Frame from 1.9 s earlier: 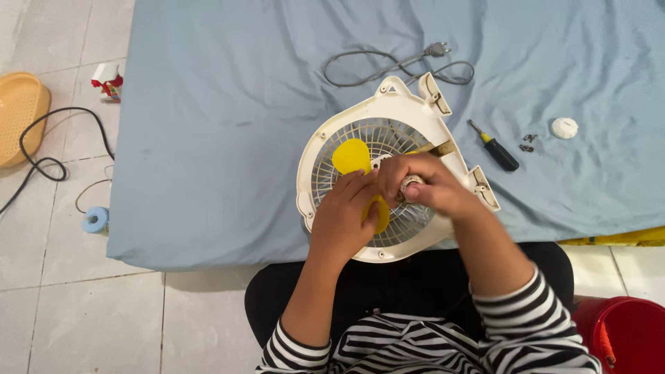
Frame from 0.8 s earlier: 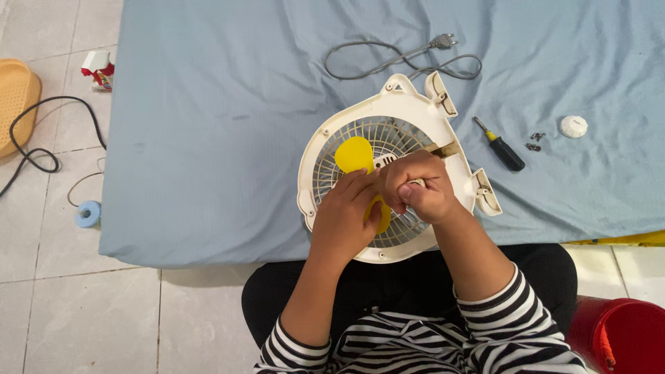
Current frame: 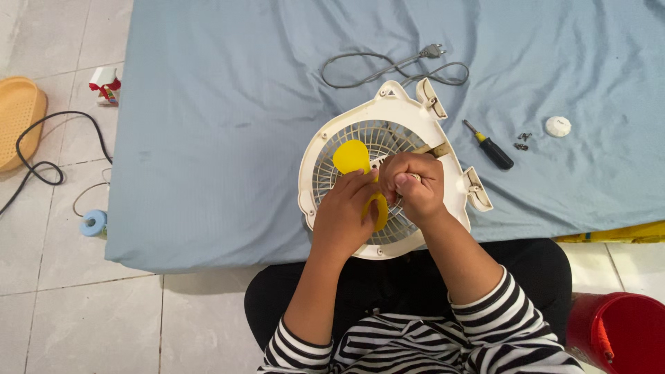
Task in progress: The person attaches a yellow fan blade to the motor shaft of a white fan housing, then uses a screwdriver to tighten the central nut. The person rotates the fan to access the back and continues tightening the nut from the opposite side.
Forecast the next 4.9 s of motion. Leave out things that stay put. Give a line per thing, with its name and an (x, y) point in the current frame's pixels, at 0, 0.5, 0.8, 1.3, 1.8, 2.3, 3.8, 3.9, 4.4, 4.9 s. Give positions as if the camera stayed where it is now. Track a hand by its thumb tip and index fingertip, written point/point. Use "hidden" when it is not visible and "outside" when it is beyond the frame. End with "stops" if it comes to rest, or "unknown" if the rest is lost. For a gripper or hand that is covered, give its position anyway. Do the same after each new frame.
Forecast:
screwdriver with stars-and-stripes handle: (412, 180) (410, 183) (409, 184) (399, 175) (405, 179) (413, 184) (411, 126) (404, 132) (377, 141) (364, 145)
left hand: (376, 202)/(378, 185) (377, 207)/(382, 188) (375, 208)/(378, 191) (372, 202)/(375, 187) (371, 201)/(376, 184) (372, 205)/(377, 187) (384, 220)/(375, 195) (387, 225)/(374, 198) stops
right hand: (399, 180)/(396, 190) (407, 170)/(401, 181) (396, 190)/(400, 189) (383, 186)/(389, 197) (387, 184)/(392, 197) (395, 182)/(395, 195) (407, 151)/(429, 111) (402, 160)/(420, 128) (375, 175)/(401, 157) (364, 174)/(380, 148)

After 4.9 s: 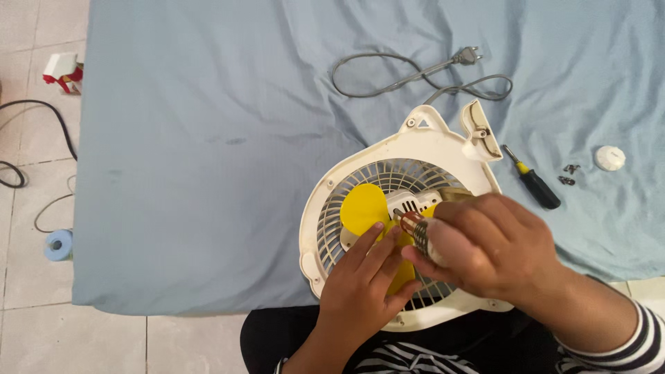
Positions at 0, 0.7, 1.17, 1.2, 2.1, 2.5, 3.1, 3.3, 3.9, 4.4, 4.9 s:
screwdriver with stars-and-stripes handle: (423, 234) (617, 275) (621, 262) (624, 264) (639, 171) (660, 171) stops
yellow fan blade: (398, 235) (413, 243) (449, 259) (449, 259) (449, 259) (443, 261) (419, 245) (416, 248) (396, 249) (383, 244) (385, 242)
small metal screw: hidden hidden hidden hidden hidden hidden hidden (583, 187) (445, 224) (425, 213) (426, 213)
left hand: (416, 285)/(403, 249) (427, 287)/(412, 256) (526, 325)/(517, 305) (533, 324)/(524, 311) (507, 367)/(497, 346) (402, 271)/(413, 234) (408, 271)/(396, 223) (411, 276)/(395, 227) (409, 281)/(392, 233) stops
right hand: (404, 241)/(435, 224) (661, 287)/outside outside outside (631, 191)/(644, 188) (566, 188)/(567, 184) (591, 184)/(598, 187) (592, 194)/(602, 188) (455, 235)/(459, 230) (437, 224)/(432, 217) (442, 221)/(432, 213)

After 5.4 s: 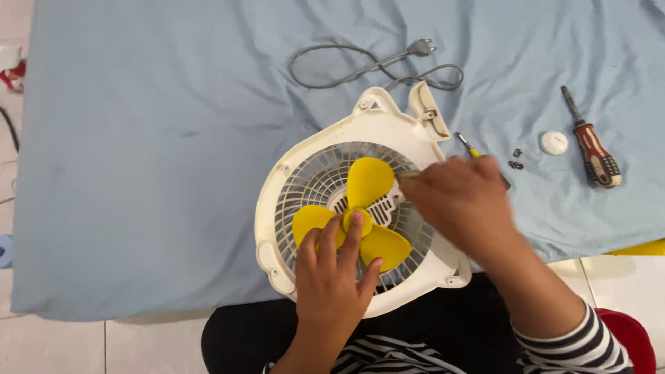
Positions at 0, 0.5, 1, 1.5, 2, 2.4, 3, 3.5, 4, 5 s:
yellow fan blade: (356, 222) (358, 225) (355, 225) (356, 226) (357, 228) (359, 228) (355, 227) (354, 226) (363, 228) (385, 219)
small metal screw: hidden hidden hidden hidden (519, 164) (453, 199) (389, 189) (390, 194) hidden hidden
right hand: (420, 195)/(414, 188) (534, 185)/(537, 175) (531, 180)/(532, 167) (526, 166)/(527, 156) (525, 168)/(526, 156) (463, 211)/(467, 194) (409, 193)/(397, 193) (402, 198)/(395, 195) (608, 157)/(618, 146) (547, 158)/(547, 151)

